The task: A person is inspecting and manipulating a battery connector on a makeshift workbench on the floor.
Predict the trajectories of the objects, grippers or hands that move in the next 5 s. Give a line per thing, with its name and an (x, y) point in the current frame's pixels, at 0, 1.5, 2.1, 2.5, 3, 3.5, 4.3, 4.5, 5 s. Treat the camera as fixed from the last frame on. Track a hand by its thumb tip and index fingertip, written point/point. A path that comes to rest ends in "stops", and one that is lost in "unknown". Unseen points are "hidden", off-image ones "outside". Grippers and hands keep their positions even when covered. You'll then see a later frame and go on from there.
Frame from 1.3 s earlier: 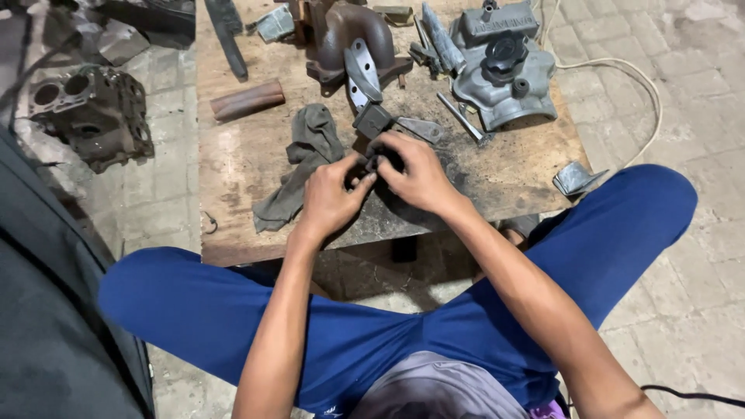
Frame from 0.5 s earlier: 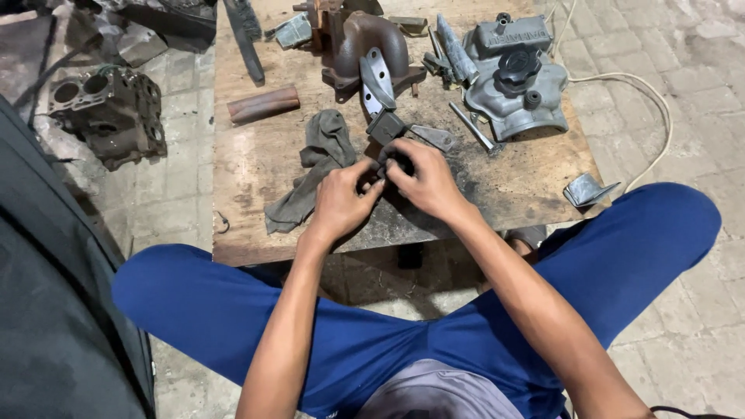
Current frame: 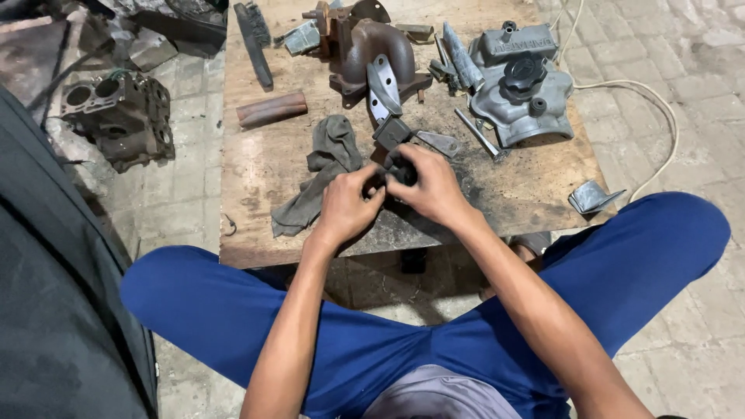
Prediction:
small dark piece of sandpaper: (399, 170) (394, 170) (412, 173) (410, 175) (424, 175) (410, 168) (420, 178) stops
right hand: (386, 177)/(393, 162) (392, 172)/(386, 162) (400, 178)/(406, 170) (396, 183)/(407, 172) (418, 187)/(423, 176) (405, 177)/(411, 169) (417, 189)/(423, 178) (418, 189)/(422, 179) (421, 188)/(424, 173)

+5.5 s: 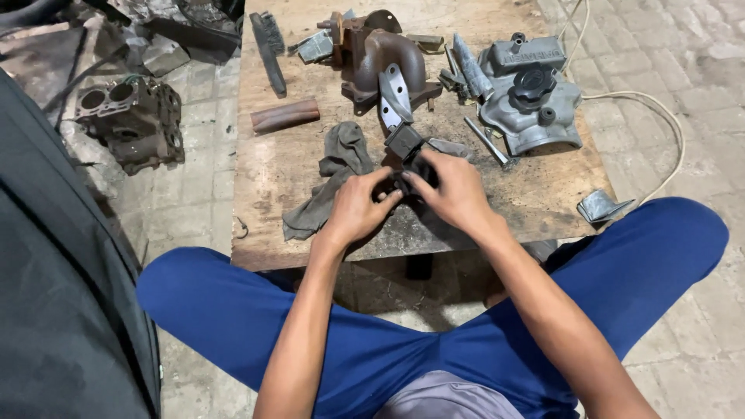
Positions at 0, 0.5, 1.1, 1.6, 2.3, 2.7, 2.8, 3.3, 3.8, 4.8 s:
small dark piece of sandpaper: (419, 172) (426, 185) (431, 186) (435, 185) (437, 185) (433, 189) (437, 185) (442, 189) (440, 187) (442, 193)
right hand: (411, 180)/(419, 170) (415, 196)/(425, 172) (410, 198)/(426, 179) (414, 195)/(428, 180) (426, 191)/(428, 178) (427, 185)/(424, 177) (430, 183)/(426, 173) (436, 194)/(428, 180) (427, 191)/(423, 178) (434, 202)/(428, 188)

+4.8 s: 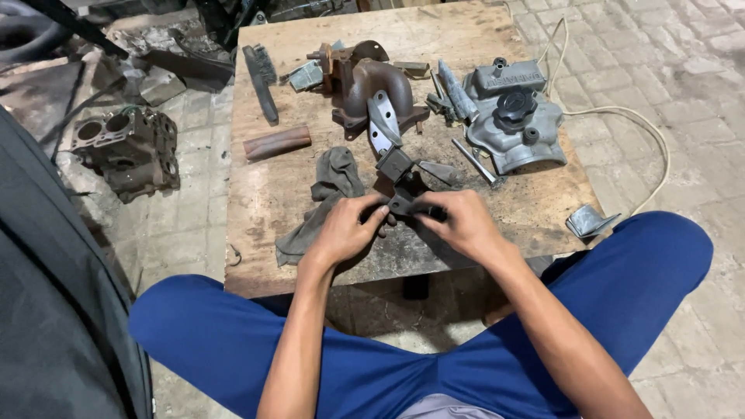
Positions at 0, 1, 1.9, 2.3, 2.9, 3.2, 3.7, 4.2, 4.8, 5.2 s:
small dark piece of sandpaper: (426, 211) (419, 211) (430, 210) (427, 207) (430, 211) (431, 207) (416, 202) (405, 204) stops
left hand: (381, 211)/(389, 206) (385, 212)/(392, 210) (386, 213)/(394, 213) (386, 213)/(393, 213) (384, 210)/(392, 211) (381, 212)/(395, 212) (385, 218)/(393, 211) (387, 230)/(393, 212) stops
right hand: (418, 219)/(412, 207) (414, 221)/(406, 194) (421, 221)/(412, 185) (420, 221)/(412, 182) (428, 220)/(415, 193) (426, 216)/(417, 198) (407, 212)/(409, 191) (395, 216)/(403, 192) stops

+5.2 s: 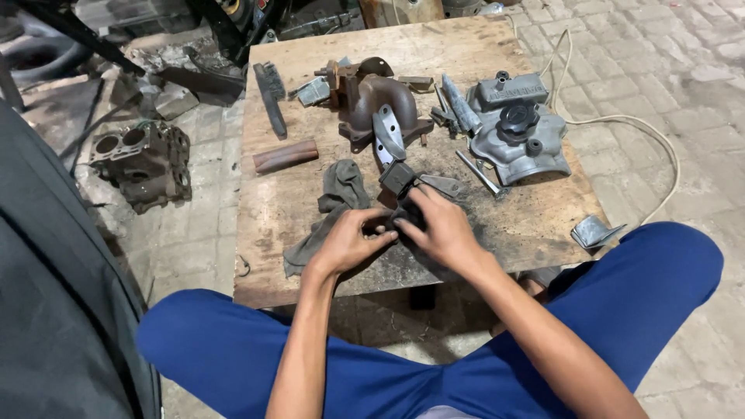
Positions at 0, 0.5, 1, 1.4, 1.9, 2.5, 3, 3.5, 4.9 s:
small dark piece of sandpaper: (406, 216) (413, 216) (419, 215) (424, 215) (438, 217) (431, 217) (428, 221) (427, 220) (436, 203)
left hand: (391, 240)/(396, 219) (391, 241)/(397, 220) (391, 241)/(398, 221) (395, 241)/(398, 221) (388, 231)/(393, 220) (386, 222)/(393, 219) stops
right hand: (403, 225)/(410, 202) (407, 227)/(414, 200) (410, 228)/(417, 202) (416, 223)/(421, 213) (430, 229)/(434, 212) (421, 229)/(420, 216) (418, 232)/(415, 219) (417, 232)/(415, 219) (424, 212)/(423, 189)

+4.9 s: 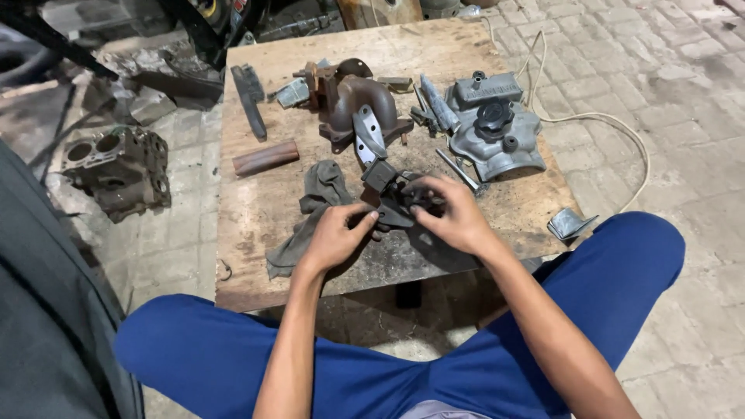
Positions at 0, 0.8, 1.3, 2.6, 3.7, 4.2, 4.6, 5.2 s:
small dark piece of sandpaper: (421, 201) (414, 214) (408, 211) (404, 214) (398, 212) (399, 214) (396, 213) (404, 210)
right hand: (410, 211)/(408, 187) (408, 221)/(410, 211) (405, 220)/(403, 203) (397, 225)/(399, 209) (392, 225)/(399, 212) (388, 228)/(401, 214) (383, 227)/(400, 215) (396, 225)/(406, 210)

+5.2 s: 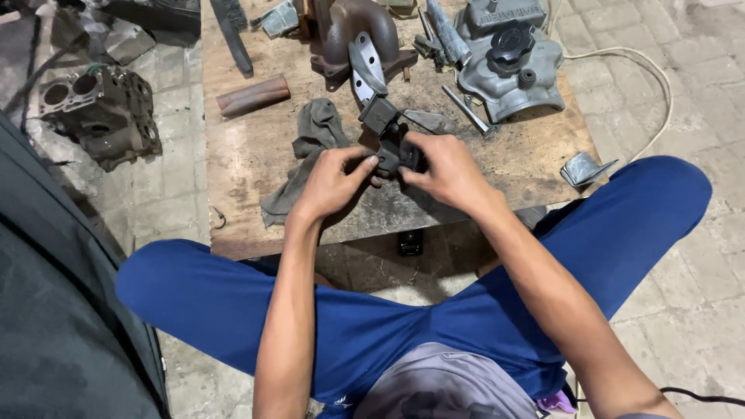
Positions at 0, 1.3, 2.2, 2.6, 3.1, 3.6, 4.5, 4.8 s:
small dark piece of sandpaper: (410, 157) (392, 164) (395, 161) stops
left hand: (373, 166)/(381, 164) (372, 165)/(376, 168) (371, 165)/(378, 165) (373, 164)/(378, 170) stops
right hand: (400, 174)/(411, 158) (380, 178)/(396, 164) (383, 175)/(396, 163) (382, 173)/(396, 162) (384, 170)/(397, 160) (388, 168)/(398, 158) (383, 168)/(392, 143) (385, 170)/(392, 146)

